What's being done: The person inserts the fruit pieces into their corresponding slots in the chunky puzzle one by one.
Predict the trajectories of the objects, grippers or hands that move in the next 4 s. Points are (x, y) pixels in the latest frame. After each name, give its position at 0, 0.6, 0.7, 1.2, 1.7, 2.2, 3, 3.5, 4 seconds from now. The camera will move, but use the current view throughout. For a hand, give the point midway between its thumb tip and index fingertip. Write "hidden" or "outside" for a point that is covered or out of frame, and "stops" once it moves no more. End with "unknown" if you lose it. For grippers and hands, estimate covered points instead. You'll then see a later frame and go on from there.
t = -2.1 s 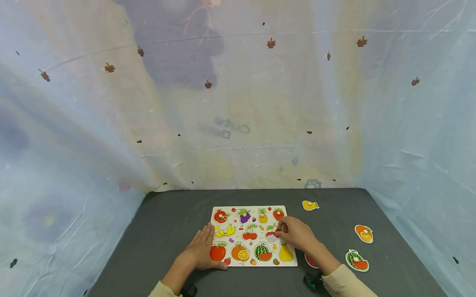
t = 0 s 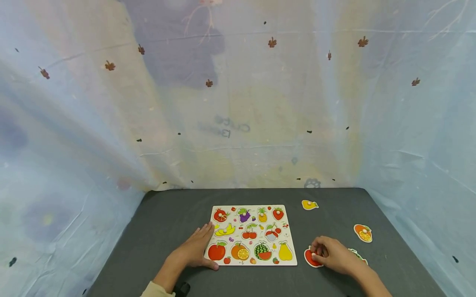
red apple puzzle piece: (313, 257) (313, 257) (313, 257) (301, 248) (283, 242) (268, 239) (241, 243) (231, 245) (224, 248)
right hand: (310, 257) (310, 257) (310, 256) (298, 248) (281, 243) (266, 240) (239, 243) (229, 245) (221, 248)

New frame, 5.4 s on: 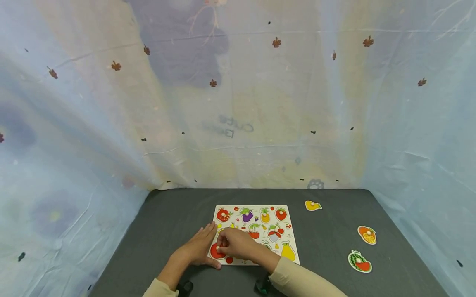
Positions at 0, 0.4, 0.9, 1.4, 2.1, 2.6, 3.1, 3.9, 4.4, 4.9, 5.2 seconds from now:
right hand: (215, 251) (215, 252) (220, 252) (232, 248) (255, 240) (276, 238) (299, 234) (341, 229) (361, 228) (365, 233) (367, 233)

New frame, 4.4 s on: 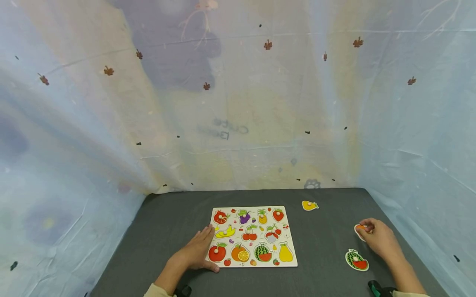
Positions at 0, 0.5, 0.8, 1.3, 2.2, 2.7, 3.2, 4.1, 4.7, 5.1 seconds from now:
orange fruit puzzle piece: (361, 231) (362, 232) (362, 232) (362, 232) (332, 228) (313, 229) (294, 234) (263, 244) (249, 247) (242, 251)
right hand: (357, 227) (362, 232) (364, 232) (364, 233) (330, 229) (310, 230) (290, 234) (259, 245) (244, 249) (238, 251)

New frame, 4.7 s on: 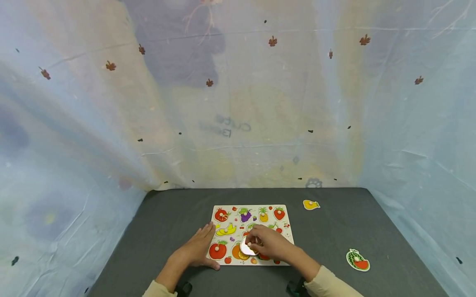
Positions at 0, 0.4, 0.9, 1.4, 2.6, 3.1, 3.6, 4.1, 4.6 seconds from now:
orange fruit puzzle piece: (250, 246) (242, 249) stops
right hand: (244, 248) (239, 249) (236, 252) (235, 253) (245, 252) (261, 249) (280, 247) (301, 245) (328, 248)

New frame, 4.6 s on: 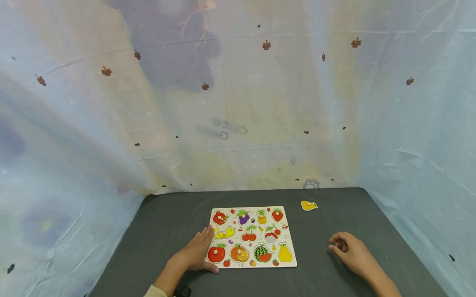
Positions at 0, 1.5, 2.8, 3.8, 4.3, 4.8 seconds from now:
watermelon puzzle piece: hidden (355, 259) (315, 241) (279, 244) (268, 251) (263, 253)
right hand: (327, 248) (350, 259) (311, 244) (275, 246) (265, 253) (259, 255)

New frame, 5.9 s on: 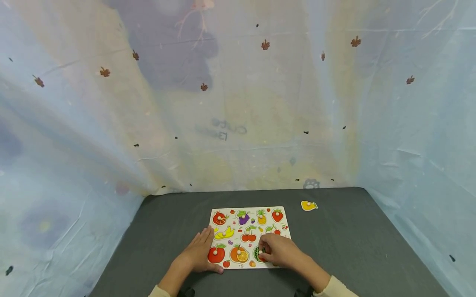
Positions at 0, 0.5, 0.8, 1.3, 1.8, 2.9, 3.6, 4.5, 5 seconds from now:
yellow pear puzzle piece: (309, 205) (309, 205) (309, 205) (309, 205) (308, 206) (307, 206) (304, 210) (298, 219) (294, 227)
right hand: (257, 257) (271, 238) (284, 227) (302, 210) (307, 207) (307, 207) (305, 210) (297, 219) (292, 229)

